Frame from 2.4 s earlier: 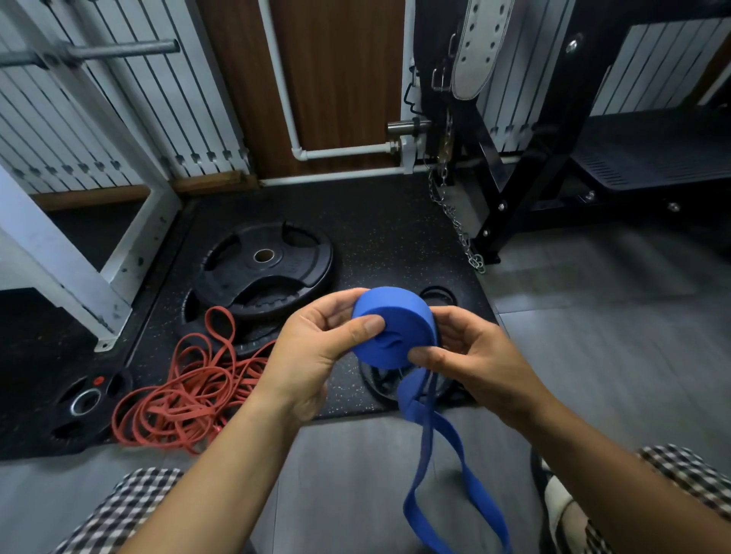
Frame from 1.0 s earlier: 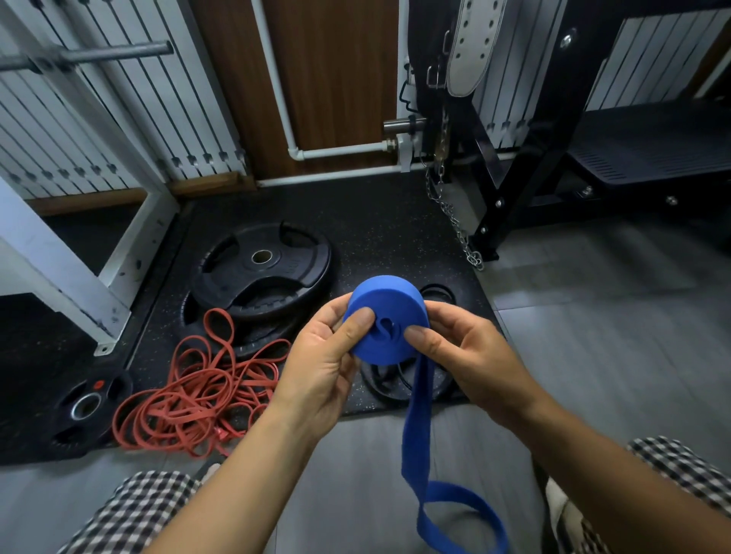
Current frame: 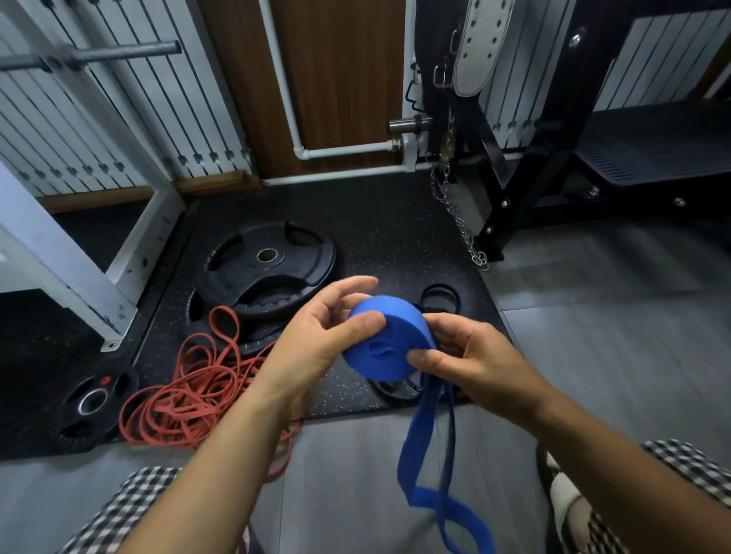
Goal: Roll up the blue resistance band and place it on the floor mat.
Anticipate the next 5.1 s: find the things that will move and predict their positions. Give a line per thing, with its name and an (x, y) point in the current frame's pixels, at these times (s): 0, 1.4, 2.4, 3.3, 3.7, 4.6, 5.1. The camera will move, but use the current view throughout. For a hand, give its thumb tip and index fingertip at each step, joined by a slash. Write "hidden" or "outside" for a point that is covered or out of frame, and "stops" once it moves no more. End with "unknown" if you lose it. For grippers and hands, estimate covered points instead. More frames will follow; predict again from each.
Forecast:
blue resistance band: (387, 340) (379, 349) (380, 347) (384, 346) (400, 377) (397, 375) (388, 350)
left hand: (393, 320)/(384, 285) (377, 298)/(382, 298) (383, 306)/(377, 305) (378, 306)/(382, 308) (424, 349)/(411, 339) (414, 333)/(416, 313) (377, 305)/(379, 292)
right hand: (406, 355)/(394, 326) (395, 365)/(391, 331) (403, 353)/(392, 334) (406, 346)/(396, 327) (414, 360)/(407, 330) (412, 355)/(399, 334) (415, 338)/(398, 323)

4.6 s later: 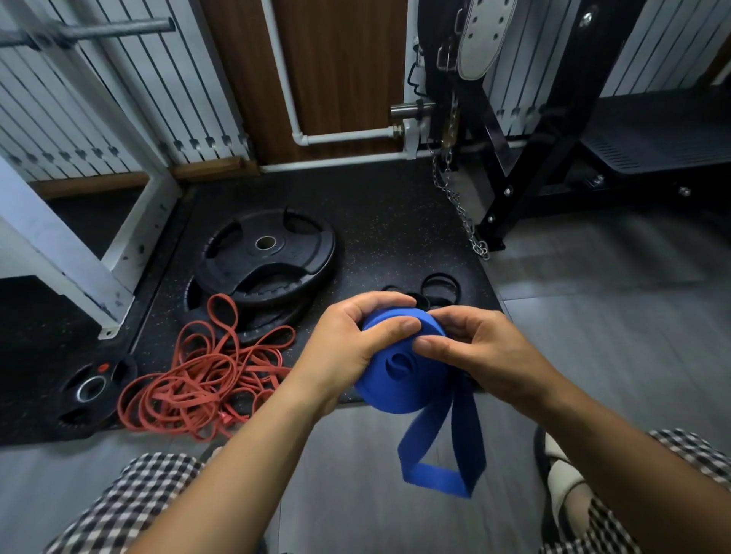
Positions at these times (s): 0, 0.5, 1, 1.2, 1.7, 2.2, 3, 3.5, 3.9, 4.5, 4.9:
blue resistance band: (401, 363) (391, 338) (337, 310) (295, 292) (250, 289) (218, 290) (293, 321) (369, 364) (367, 363) (373, 327) (394, 318)
left hand: (418, 320)/(420, 301) (380, 292)/(382, 279) (328, 262)/(333, 256) (277, 244)/(286, 242) (223, 237)/(237, 248) (189, 242)/(199, 252) (298, 276)/(291, 268) (392, 333)/(388, 298) (379, 321)/(373, 313) (350, 282)/(351, 288) (367, 273)/(372, 295)
right hand: (416, 344)/(403, 322) (420, 326)/(401, 311) (435, 413)/(426, 376) (462, 406)/(439, 378) (476, 326)/(482, 326) (483, 357)/(478, 339) (475, 403)/(474, 339) (383, 353)/(379, 324) (395, 337)/(374, 326) (401, 307)/(383, 301) (409, 308)/(399, 295)

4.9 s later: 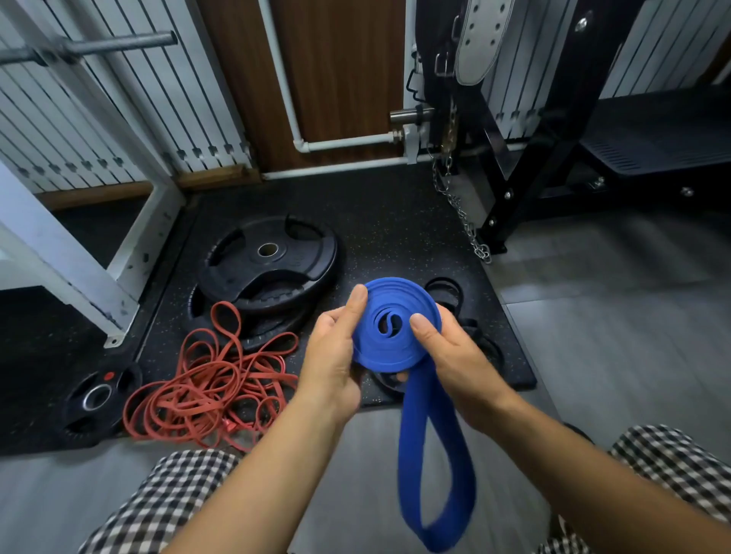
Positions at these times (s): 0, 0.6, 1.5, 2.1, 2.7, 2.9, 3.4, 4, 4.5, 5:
blue resistance band: (393, 326) (383, 354) (368, 332) (380, 333) (373, 340) (376, 339) (373, 378) (381, 383) (373, 341) (374, 343)
left hand: (365, 281)/(371, 303) (391, 299)/(379, 312) (340, 278)/(346, 293) (356, 286)/(375, 302) (360, 286)/(362, 298) (352, 288)/(360, 297) (391, 320)/(385, 328) (408, 330)/(393, 333) (354, 286)/(356, 299) (358, 286)/(359, 299)
right hand: (408, 316)/(397, 302) (412, 319)/(395, 311) (402, 327)/(382, 315) (408, 318)/(390, 306) (408, 325)/(389, 313) (402, 328)/(389, 309) (396, 340)/(381, 325) (405, 343)/(392, 344) (414, 328)/(398, 311) (414, 325)/(410, 339)

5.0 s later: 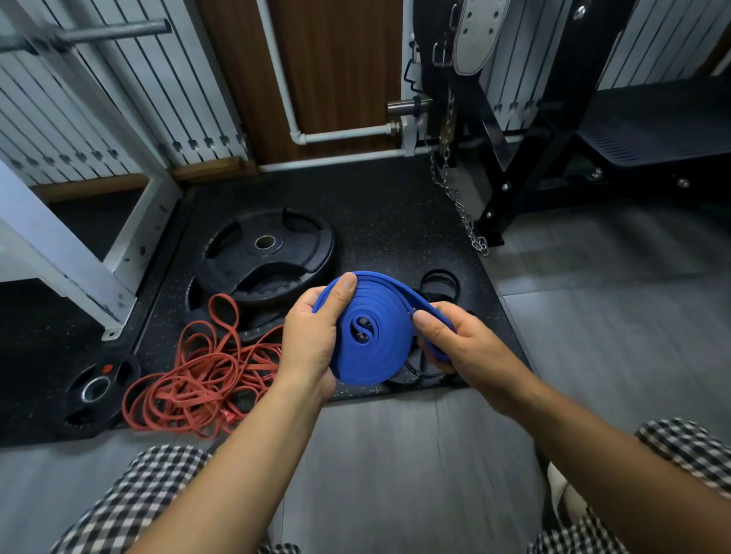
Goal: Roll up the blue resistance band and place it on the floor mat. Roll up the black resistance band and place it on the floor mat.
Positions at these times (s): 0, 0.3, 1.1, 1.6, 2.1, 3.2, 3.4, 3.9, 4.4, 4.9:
blue resistance band: (370, 329) (368, 336) (457, 355) (504, 399) (515, 405) stops
black resistance band: (437, 291) (437, 291) (437, 291) (437, 291) (437, 291) (437, 291) (431, 301) (402, 280) (409, 324) (418, 324)
left hand: (355, 275)/(355, 288) (349, 282)/(355, 294) (428, 320)/(437, 335) (494, 406)/(490, 410) (509, 414)/(495, 409) (444, 379)/(433, 362) (437, 384)/(428, 372) (409, 378)/(399, 369) (384, 297)/(375, 263) (421, 330)/(404, 310)
right hand: (410, 313)/(406, 327) (417, 317)/(391, 331) (477, 365)/(489, 334) (516, 399)/(514, 377) (520, 398)/(504, 377) (460, 356)/(451, 337) (448, 363)/(448, 357) (419, 360)/(423, 356) (406, 235)/(423, 260) (440, 316)/(429, 313)

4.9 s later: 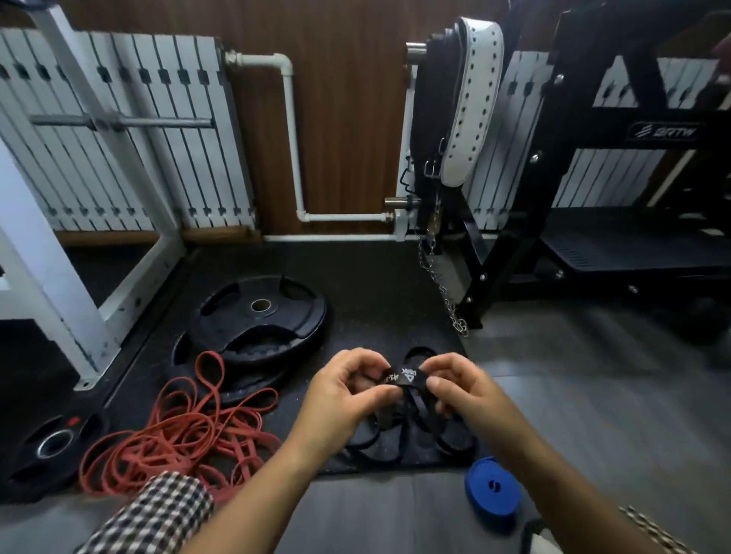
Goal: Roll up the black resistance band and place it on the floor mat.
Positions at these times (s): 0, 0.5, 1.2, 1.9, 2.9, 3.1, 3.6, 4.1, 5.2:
black resistance band: (407, 383) (380, 349) (379, 361) (391, 370) (388, 366) (392, 377) (389, 365) (404, 374) (395, 367)
left hand: (407, 392)/(394, 373) (381, 355)/(375, 345) (362, 355)/(365, 352) (389, 386)/(394, 365) (384, 369)/(384, 351) (384, 373)/(387, 370) (383, 360)/(385, 354) (393, 390)/(397, 371) (386, 376)/(393, 354)
right hand: (423, 382)/(414, 378) (377, 363)/(369, 337) (379, 382)/(375, 347) (384, 368)/(380, 354) (391, 378)/(384, 361) (384, 386)/(377, 366) (382, 375)/(380, 357) (397, 387)/(397, 374) (389, 385)/(392, 360)

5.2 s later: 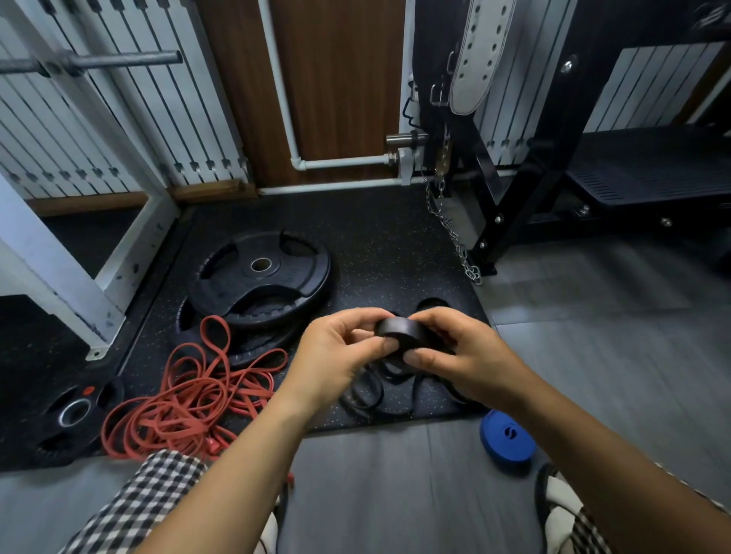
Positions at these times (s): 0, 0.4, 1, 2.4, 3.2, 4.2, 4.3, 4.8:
black resistance band: (403, 337) (402, 328) (410, 344) (404, 320) (397, 316) (401, 320) (400, 318) (408, 361)
left hand: (394, 345)/(400, 321) (392, 336)/(393, 307) (402, 358)/(411, 338) (391, 331)/(391, 302) (388, 320)/(388, 298) (384, 326)/(385, 295) (380, 323)/(381, 295) (410, 369)/(417, 340)
right hand: (398, 356)/(399, 328) (400, 346)/(399, 318) (409, 359)/(406, 345) (410, 337)/(406, 313) (407, 331)/(402, 308) (420, 333)/(410, 321) (418, 332)/(406, 316) (416, 370)/(409, 355)

